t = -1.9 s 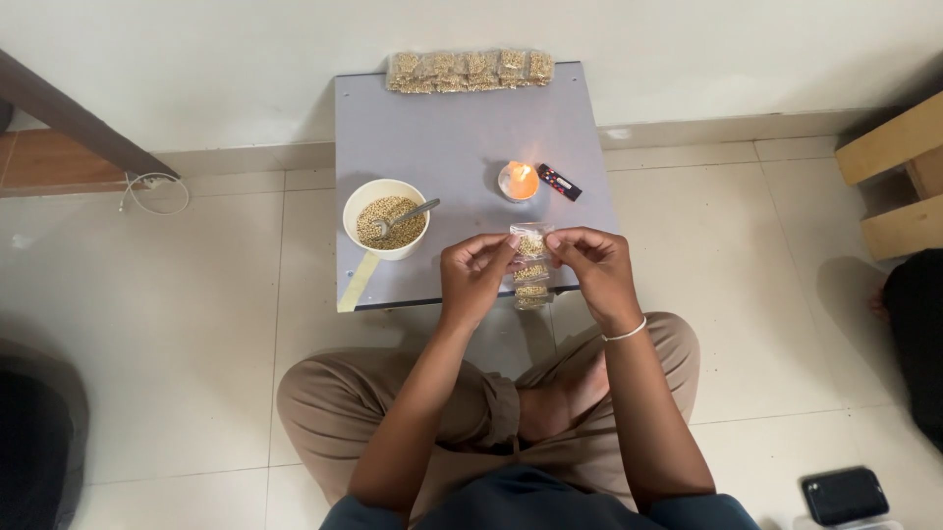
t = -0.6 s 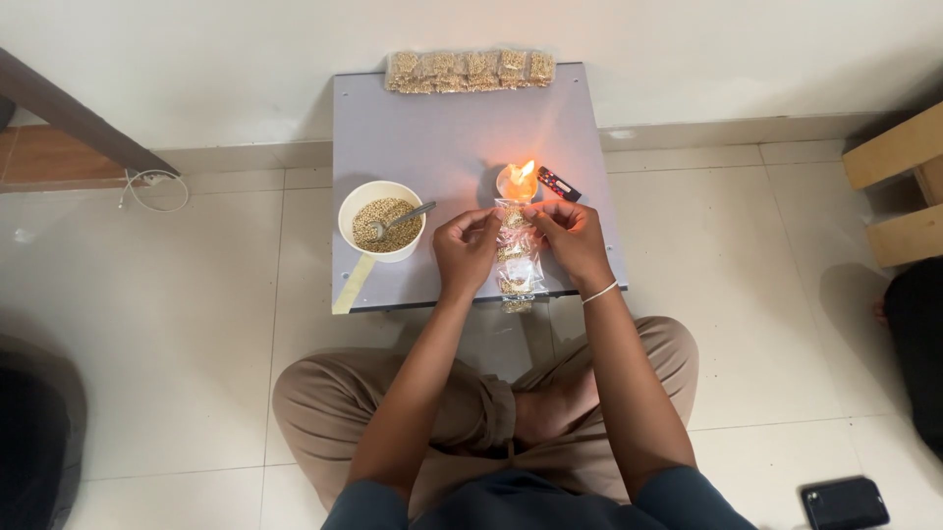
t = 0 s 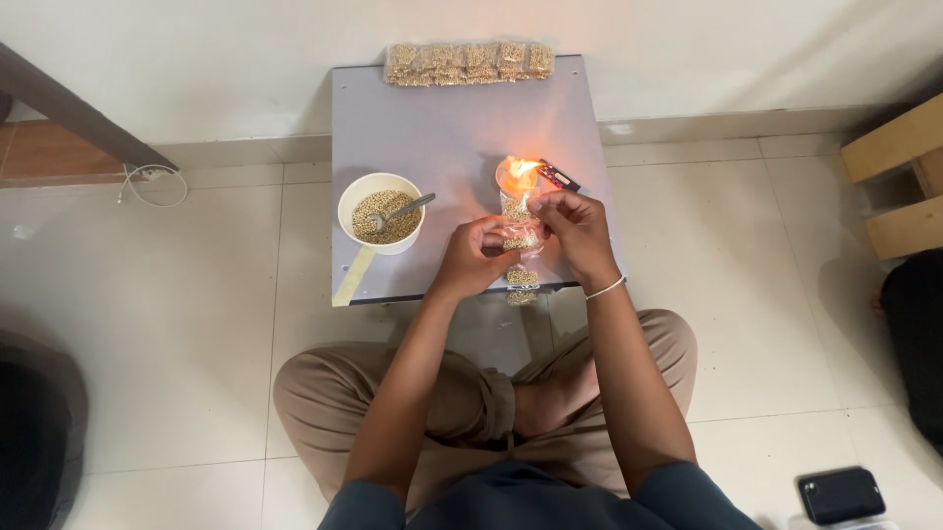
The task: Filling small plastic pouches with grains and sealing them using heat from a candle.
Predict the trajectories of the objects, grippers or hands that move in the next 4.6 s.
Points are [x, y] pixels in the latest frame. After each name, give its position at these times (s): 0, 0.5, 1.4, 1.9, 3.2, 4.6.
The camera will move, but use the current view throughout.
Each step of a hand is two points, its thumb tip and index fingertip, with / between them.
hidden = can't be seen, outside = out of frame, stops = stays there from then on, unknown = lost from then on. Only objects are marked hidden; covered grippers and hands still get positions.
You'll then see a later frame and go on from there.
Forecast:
left hand: [525, 255]/[519, 227] [529, 274]/[528, 239] [514, 243]/[502, 218] [511, 227]/[513, 223] [494, 194]/[492, 196] [498, 193]/[498, 196]
right hand: [536, 205]/[534, 208] [539, 211]/[537, 213] [538, 230]/[537, 231] [539, 225]/[538, 224] [522, 189]/[521, 194] [527, 187]/[524, 191]

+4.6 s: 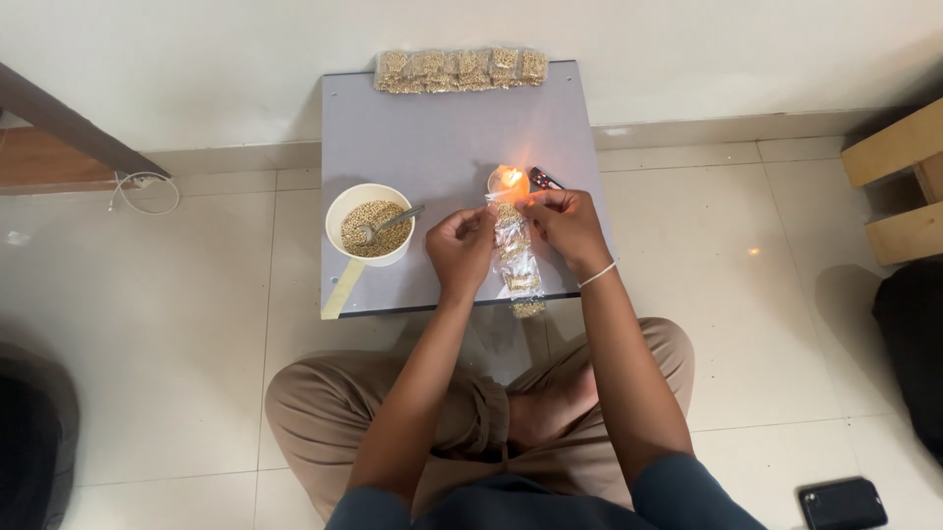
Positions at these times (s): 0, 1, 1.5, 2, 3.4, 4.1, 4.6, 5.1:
clear plastic strip of grain pouches: [516, 253] [516, 249] [526, 246] [536, 242] [518, 253] [529, 307] [515, 267] [518, 257]
left hand: [492, 209]/[492, 211] [492, 198]/[491, 201] [501, 195]/[501, 196] [513, 192]/[511, 194] [490, 204]/[494, 201] [519, 299]/[518, 289] [488, 229]/[491, 230] [488, 205]/[488, 206]
right hand: [522, 202]/[519, 206] [521, 193]/[524, 204] [535, 190]/[535, 200] [546, 183]/[544, 189] [526, 196]/[522, 201] [562, 283]/[564, 279] [523, 219]/[520, 222] [522, 196]/[519, 201]

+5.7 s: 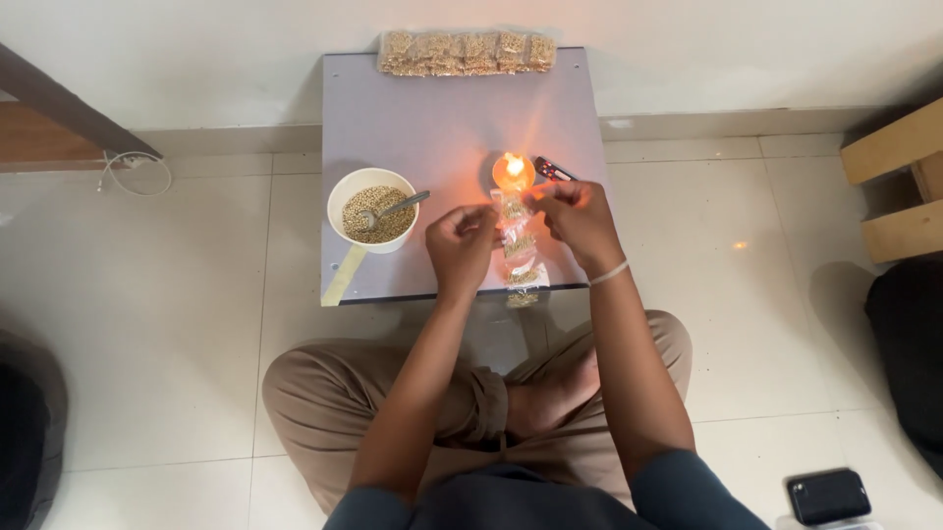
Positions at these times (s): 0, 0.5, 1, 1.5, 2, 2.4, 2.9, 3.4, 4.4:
clear plastic strip of grain pouches: [517, 247] [544, 304] [552, 376] [557, 405] [557, 408] [558, 405] [552, 393] [543, 399] [541, 348]
left hand: [493, 210]/[495, 211] [536, 288]/[536, 277] [556, 360]/[557, 337] [568, 377]/[568, 366] [565, 380]/[568, 368] [570, 383]/[564, 357] [562, 373]/[555, 362] [550, 382]/[546, 365] [527, 330]/[526, 319]
right hand: [532, 198]/[530, 204] [572, 286]/[572, 282] [583, 338]/[582, 335] [581, 368]/[584, 358] [586, 376]/[589, 366] [586, 361]/[582, 359] [576, 356]/[578, 351] [570, 350]/[569, 350] [567, 323]/[567, 319]

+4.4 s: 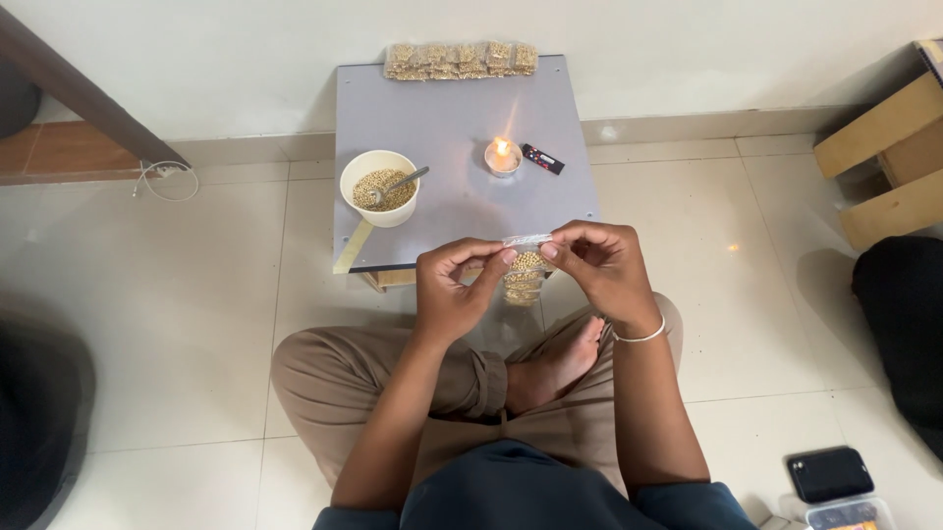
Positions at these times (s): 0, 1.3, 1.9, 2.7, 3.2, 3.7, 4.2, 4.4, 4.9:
clear plastic strip of grain pouches: [523, 272] [507, 245] [509, 231] [506, 216] [501, 208] [506, 202] [519, 196] [524, 195] [536, 190]
left hand: [509, 254]/[508, 246] [495, 217]/[497, 212] [495, 202]/[497, 195] [481, 177]/[481, 179] [472, 165]/[472, 165] [477, 153]/[478, 156] [493, 142]/[494, 146] [498, 141]/[501, 148] [512, 137]/[508, 138]
right hand: [545, 250]/[544, 247] [534, 216]/[533, 216] [528, 201]/[526, 201] [512, 173]/[511, 174] [501, 159]/[502, 163] [505, 149]/[506, 149] [520, 140]/[522, 139] [528, 138]/[529, 138] [541, 137]/[543, 139]

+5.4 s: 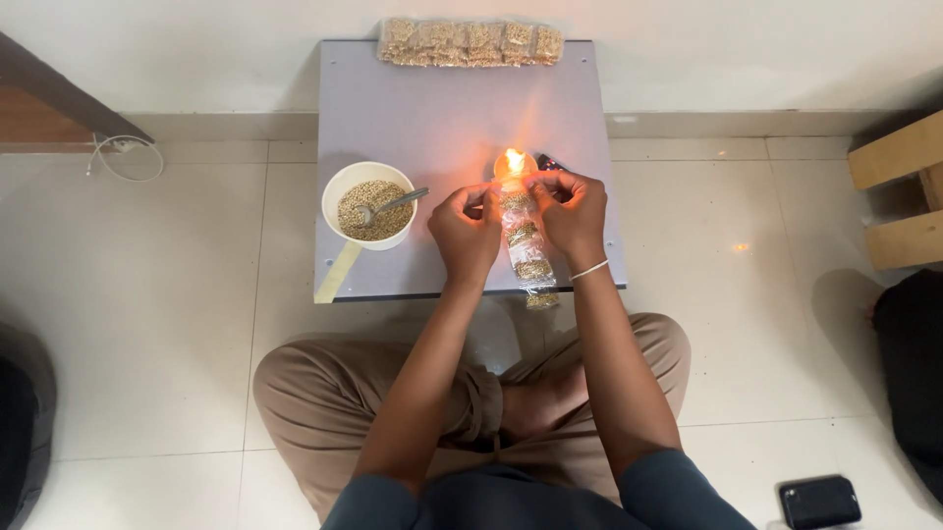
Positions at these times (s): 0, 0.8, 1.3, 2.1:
left hand: [492, 188]/[494, 188] [499, 179]/[497, 177] [512, 176]/[506, 179] [505, 173]/[500, 174]
right hand: [532, 181]/[530, 183] [544, 175]/[541, 174] stops

